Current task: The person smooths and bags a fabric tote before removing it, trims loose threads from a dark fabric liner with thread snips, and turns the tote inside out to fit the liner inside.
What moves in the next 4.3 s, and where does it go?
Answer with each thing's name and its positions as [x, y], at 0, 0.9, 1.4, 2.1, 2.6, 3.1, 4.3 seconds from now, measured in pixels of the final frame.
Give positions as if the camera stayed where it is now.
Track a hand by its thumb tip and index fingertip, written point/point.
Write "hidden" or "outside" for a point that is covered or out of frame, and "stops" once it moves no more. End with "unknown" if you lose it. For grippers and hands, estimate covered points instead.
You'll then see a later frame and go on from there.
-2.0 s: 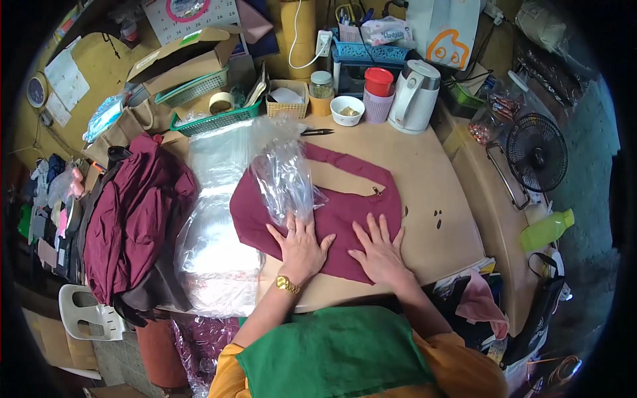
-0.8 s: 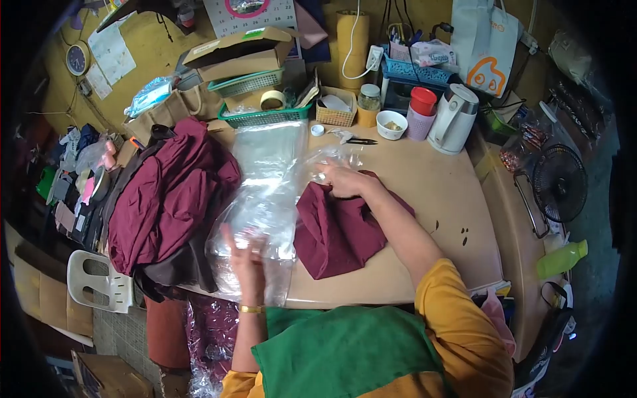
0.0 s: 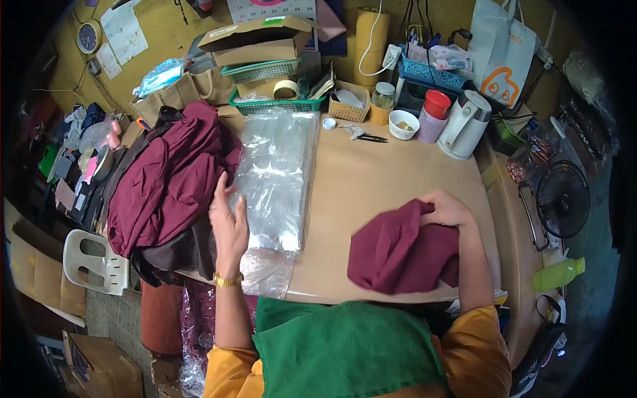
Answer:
maroon fabric tote bag: [403, 249] [359, 236] [332, 200] [370, 194] [392, 213] [387, 218] [391, 194]
clear plastic bag: [271, 194] [287, 199] [322, 185] [378, 205] [389, 228] [392, 237] [403, 221]
left hand: [236, 197]/[227, 174] [276, 219]/[288, 187] [312, 229]/[330, 206] [303, 244]/[304, 236] [346, 280]/[365, 249] [405, 277]/[410, 222] [376, 310]/[391, 285]
right hand: [417, 224]/[408, 213] [383, 231]/[371, 218] [359, 178]/[357, 158] [392, 156]/[398, 137] [355, 231]/[361, 195] [355, 221]/[359, 193] [340, 211]/[337, 188]

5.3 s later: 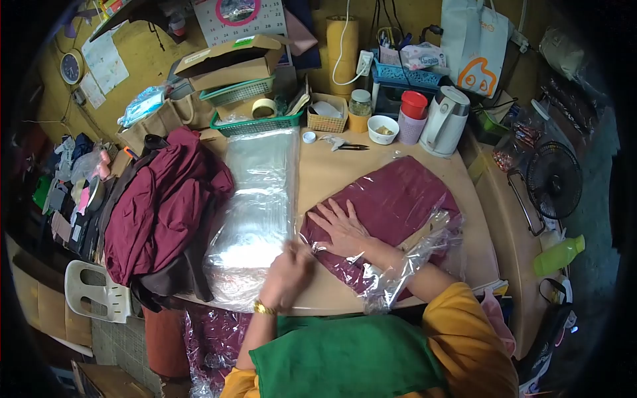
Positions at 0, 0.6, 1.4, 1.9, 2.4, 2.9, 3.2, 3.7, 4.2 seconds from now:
maroon fabric tote bag: [378, 214] [374, 227] [358, 243] [362, 241] [356, 243] [346, 249] [287, 216] [284, 257] [284, 257]
clear plastic bag: [386, 229] [387, 233] [376, 243] [382, 243] [376, 245] [367, 250] [332, 209] [319, 247] [320, 247]
left hand: [309, 249]/[293, 240] [306, 232]/[305, 224] [310, 227]/[307, 230] [341, 178]/[341, 178] [310, 273]/[305, 272] [297, 264]/[289, 277] [218, 205]/[219, 220] [253, 243]/[231, 212] [348, 240]/[336, 197]
right hand: [318, 245]/[313, 213] [372, 193]/[382, 175] [332, 207]/[332, 180] [326, 233]/[330, 209] [326, 219]/[328, 189] [397, 302]/[398, 284] [453, 161]/[441, 164] [405, 220]/[406, 198] [385, 222]/[383, 209]

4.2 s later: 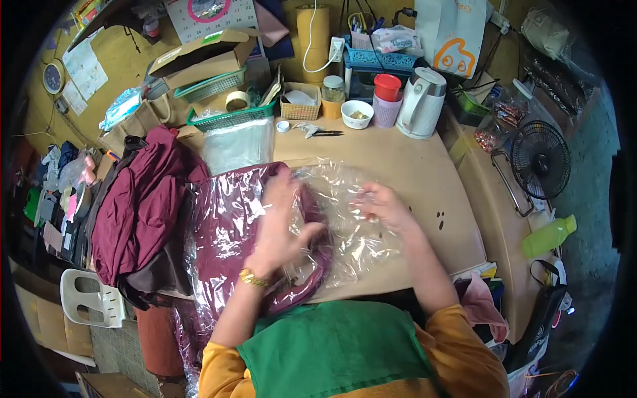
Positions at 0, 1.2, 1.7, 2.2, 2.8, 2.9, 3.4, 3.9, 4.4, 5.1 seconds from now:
clear plastic bag: [291, 234] [269, 235] [268, 239] [269, 239] [261, 242] stops
left hand: [317, 225]/[300, 182] [184, 218]/[177, 215] [161, 240]/[165, 233] [151, 217]/[163, 217] [306, 217]/[288, 169] [298, 222]/[280, 173] [297, 241]/[309, 230] [301, 225]/[296, 223] [307, 240]/[301, 240] [312, 238]/[307, 227]
right hand: [358, 205]/[355, 193] [374, 216]/[377, 208] [398, 202]/[402, 188] [395, 174]/[395, 172] [307, 201]/[308, 201] [324, 183]/[326, 184] [301, 199]/[307, 194] [304, 203]/[308, 193] [330, 193]/[338, 182] [312, 218]/[314, 226]

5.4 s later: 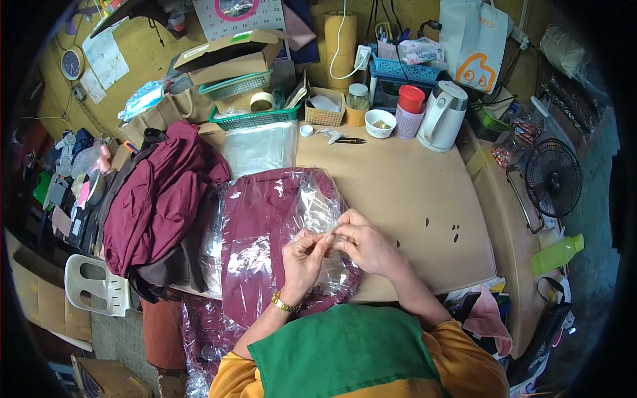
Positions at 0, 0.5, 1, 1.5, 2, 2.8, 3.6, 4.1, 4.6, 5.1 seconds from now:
maroon fabric tote bag: [269, 242] [269, 242] [269, 242] [269, 242] [269, 242] hidden [281, 234] stops
clear plastic bag: [284, 242] [285, 242] [285, 241] [286, 241] [286, 241] [309, 232] [314, 233] [311, 234] [312, 229] [311, 227]
right hand: [337, 240]/[332, 232] [338, 235]/[341, 236] [342, 235]/[343, 231] [345, 232]/[344, 239] [351, 224]/[351, 225] [376, 216]/[378, 219] [399, 217]/[399, 217] [366, 197]/[370, 197] [438, 150]/[441, 150] [389, 200]/[383, 200]

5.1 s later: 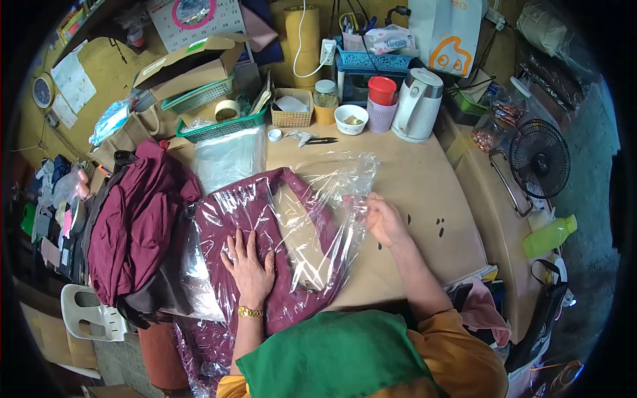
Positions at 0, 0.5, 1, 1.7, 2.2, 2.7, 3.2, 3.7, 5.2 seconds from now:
maroon fabric tote bag: [257, 249] [257, 249] [256, 251] [356, 228] [355, 225] [355, 225] [355, 225] [357, 225] [207, 352]
clear plastic bag: [287, 239] [298, 237] [279, 238] [318, 234] [306, 232] [301, 235] [309, 237] [300, 244] [205, 375]
right hand: [365, 204]/[358, 204] [409, 181]/[410, 172] [351, 193]/[350, 172] [402, 214]/[411, 188] [354, 234]/[357, 205] unknown

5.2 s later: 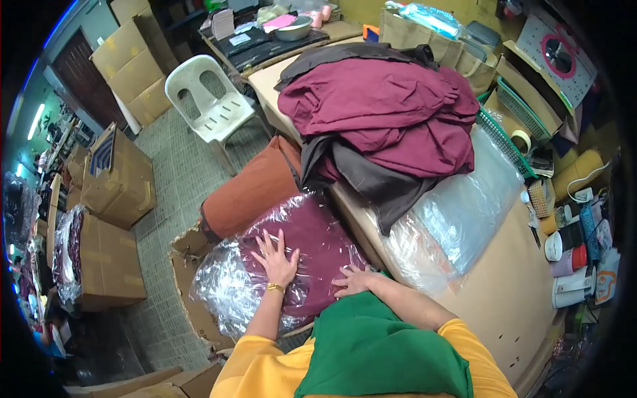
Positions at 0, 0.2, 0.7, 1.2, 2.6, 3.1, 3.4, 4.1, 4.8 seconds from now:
maroon fabric tote bag: [304, 254] [308, 253] [366, 277] stops
clear plastic bag: [277, 267] [278, 265] [377, 303] stops
black thread snips: [535, 236] [535, 236] [535, 236] [529, 241] hidden hidden [532, 293] [517, 291] [513, 301]
maroon fabric tote bag: [373, 104] [373, 104] [373, 104] [416, 104] [548, 306] [567, 331] stops
dark fabric liner: hidden hidden hidden hidden [468, 263] [462, 278] [505, 317] [490, 307] [494, 310]
left hand: [297, 252]/[279, 231] [306, 258]/[289, 236] [390, 120]/[383, 99] [457, 92]/[447, 90] [442, 244]/[441, 246] [486, 207]/[482, 202] [514, 282]/[520, 260] [494, 269]/[495, 235] [495, 249]/[492, 249]
right hand: [336, 298]/[333, 280] [338, 295]/[336, 280] [512, 248]/[512, 242] [528, 243]/[536, 241] [500, 304]/[505, 293] [513, 323]/[511, 319] [538, 290]/[549, 269] [522, 284]/[522, 288] [521, 291]/[520, 296]

